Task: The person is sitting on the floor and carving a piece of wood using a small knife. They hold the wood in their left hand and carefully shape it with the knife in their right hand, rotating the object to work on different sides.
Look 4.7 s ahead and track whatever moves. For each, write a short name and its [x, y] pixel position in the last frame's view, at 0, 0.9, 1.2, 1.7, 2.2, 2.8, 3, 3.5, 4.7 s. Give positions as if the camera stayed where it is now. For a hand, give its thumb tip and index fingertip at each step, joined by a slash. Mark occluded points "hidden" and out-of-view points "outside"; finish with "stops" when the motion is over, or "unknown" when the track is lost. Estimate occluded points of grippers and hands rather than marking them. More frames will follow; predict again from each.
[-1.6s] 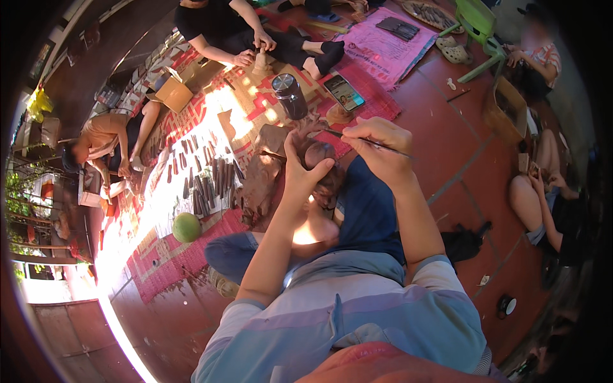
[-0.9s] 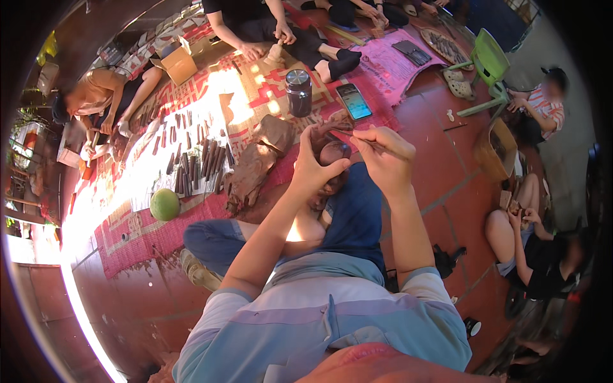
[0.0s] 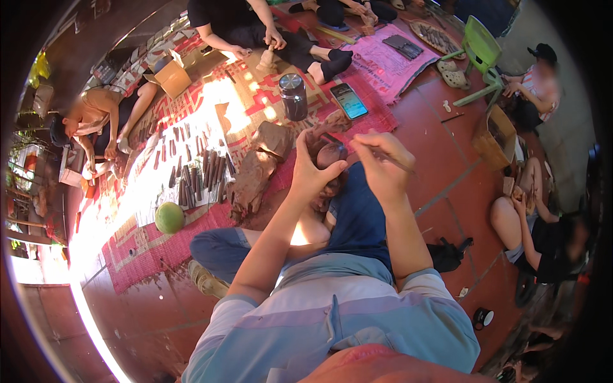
long flat metal carving knife: [381, 153] [357, 153] [354, 153] [371, 144] [381, 137] [385, 146] [369, 152] [389, 157] [365, 147]
left hand: [346, 165]/[312, 128] [347, 164]/[312, 127] [347, 164]/[312, 127] [345, 163]/[310, 128] [345, 162]/[311, 126] [339, 163]/[310, 130] [341, 162]/[313, 128] [307, 131]/[307, 138] [337, 168]/[311, 142]
right hand: [354, 143]/[358, 139] [340, 144]/[344, 141] [337, 147]/[340, 143] [343, 139]/[347, 134] [351, 131]/[354, 129] [360, 142]/[360, 135] [353, 146]/[355, 140] [393, 160]/[393, 156] [348, 143]/[350, 140]

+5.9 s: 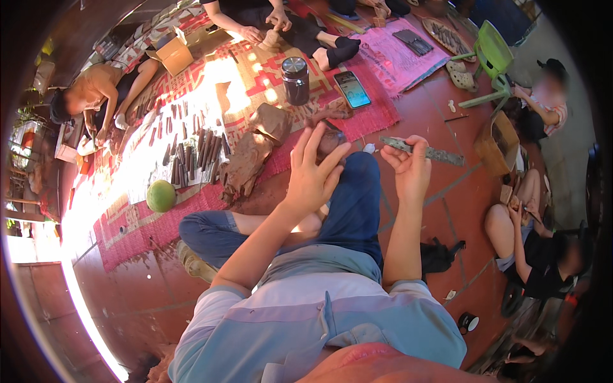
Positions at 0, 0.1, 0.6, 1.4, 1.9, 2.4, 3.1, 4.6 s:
carved brown wooden figurine: [329, 147] [328, 152] [317, 154] [328, 153] [335, 150] [340, 148] hidden [337, 152]
long flat metal carving knife: [422, 150] [420, 153] [398, 118] [414, 121] [356, 108] [335, 105] [323, 104] [335, 98]
left hand: [337, 167]/[344, 146] [331, 183]/[334, 162] [324, 177]/[307, 142] [334, 174]/[313, 141] [337, 174]/[317, 141] [340, 173]/[320, 140] unknown
right hand: [419, 143]/[409, 141] [403, 147]/[405, 143] [362, 125]/[366, 124] [382, 121]/[382, 115] [330, 118]/[332, 113] [325, 118]/[322, 116] [317, 116]/[317, 112] [320, 113]/[321, 107]

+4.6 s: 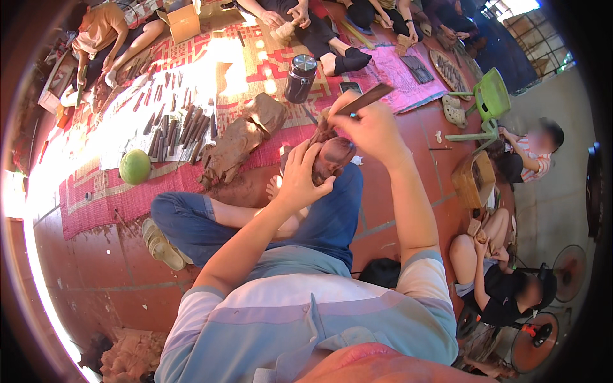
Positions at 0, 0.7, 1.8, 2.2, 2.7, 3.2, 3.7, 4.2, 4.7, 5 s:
long flat metal carving knife: [354, 106] [347, 105] [365, 94] [361, 71] [338, 76] [348, 74] [394, 70] [386, 95] [365, 90] [385, 92]
right hand: [335, 117]/[338, 112] [336, 118]/[336, 114] [341, 108]/[343, 104] [339, 93]/[342, 88] [331, 99]/[332, 94] [337, 99]/[337, 94] [375, 75]/[369, 73] [354, 110]/[357, 104] [352, 117]/[351, 112] [363, 108]/[362, 105]

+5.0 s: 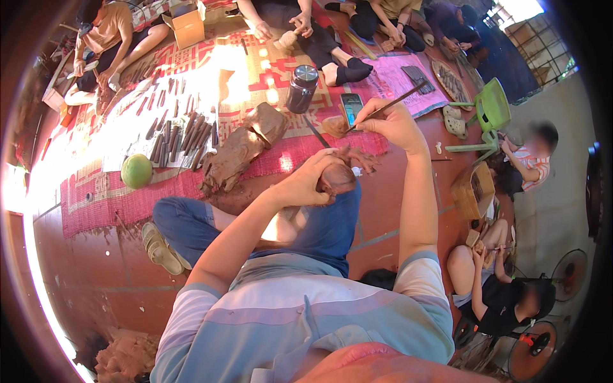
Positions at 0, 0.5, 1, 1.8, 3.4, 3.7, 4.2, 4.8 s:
carved brown wooden figurine: [336, 178] [332, 174] [332, 173] stops
long flat metal carving knife: [385, 107] [379, 111] [426, 108] [373, 116] [378, 110] [377, 113] [377, 112] [376, 103]
left hand: [327, 195]/[342, 162] [328, 192]/[341, 160] [328, 193]/[342, 160] [325, 188]/[337, 155] [327, 188]/[342, 156] [324, 186]/[335, 151] stops
right hand: [362, 123]/[362, 120] [360, 133]/[359, 129] [378, 108]/[379, 103] [360, 121]/[360, 118] [358, 132]/[358, 127] [357, 124]/[358, 121] [358, 130]/[359, 125] [357, 122]/[357, 115]

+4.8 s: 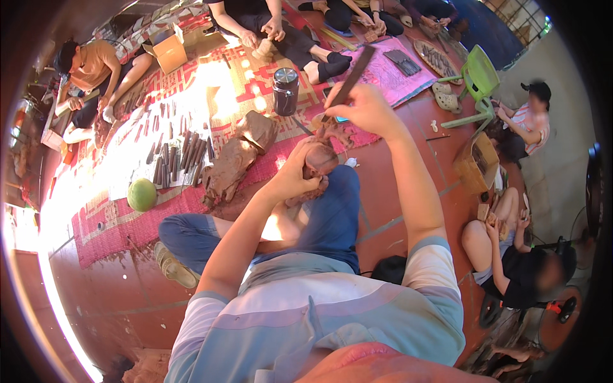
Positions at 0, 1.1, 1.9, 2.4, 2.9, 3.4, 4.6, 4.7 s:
carved brown wooden figurine: [319, 163] [311, 169] [309, 171] [309, 171] [309, 171] [309, 171] [303, 172] [303, 171]
long flat metal carving knife: [346, 89] [397, 160] [349, 191] [352, 194] [355, 195] [372, 209] [361, 190] [356, 194]
left hand: [317, 179]/[321, 144] [296, 138]/[298, 123] [240, 223]/[237, 219] [252, 226]/[237, 219] [250, 222]/[236, 209] [270, 219]/[264, 198] [302, 196]/[291, 161] [303, 196]/[292, 161]
right hand: [331, 111]/[331, 104] [372, 150]/[376, 147] [335, 188]/[334, 185] [338, 190]/[337, 187] [339, 191]/[342, 186] [352, 198]/[357, 196] [330, 186]/[338, 185] [328, 186]/[337, 186]

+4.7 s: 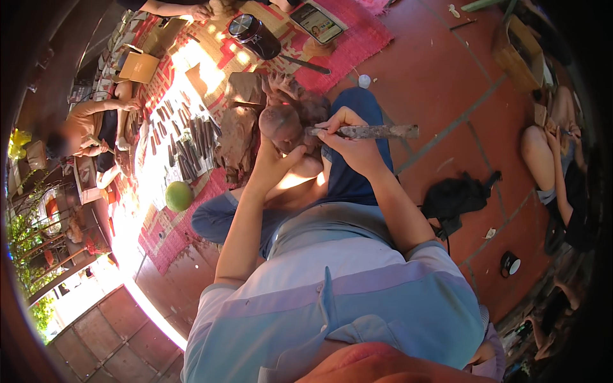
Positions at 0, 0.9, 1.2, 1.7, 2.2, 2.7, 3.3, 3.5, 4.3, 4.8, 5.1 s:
long flat metal carving knife: [364, 132] [367, 128] [367, 126] [359, 119] [362, 107] [354, 103] [347, 94] [345, 91] [345, 100] [357, 106] [359, 118]
right hand: [326, 133]/[337, 129] [323, 133]/[337, 134] [326, 131]/[339, 131] [322, 127]/[337, 124] [321, 121]/[337, 117] [322, 118]/[334, 113] [322, 110]/[326, 103] [320, 111]/[323, 103] [323, 112]/[326, 106] [326, 120]/[335, 114] [326, 124]/[337, 121]

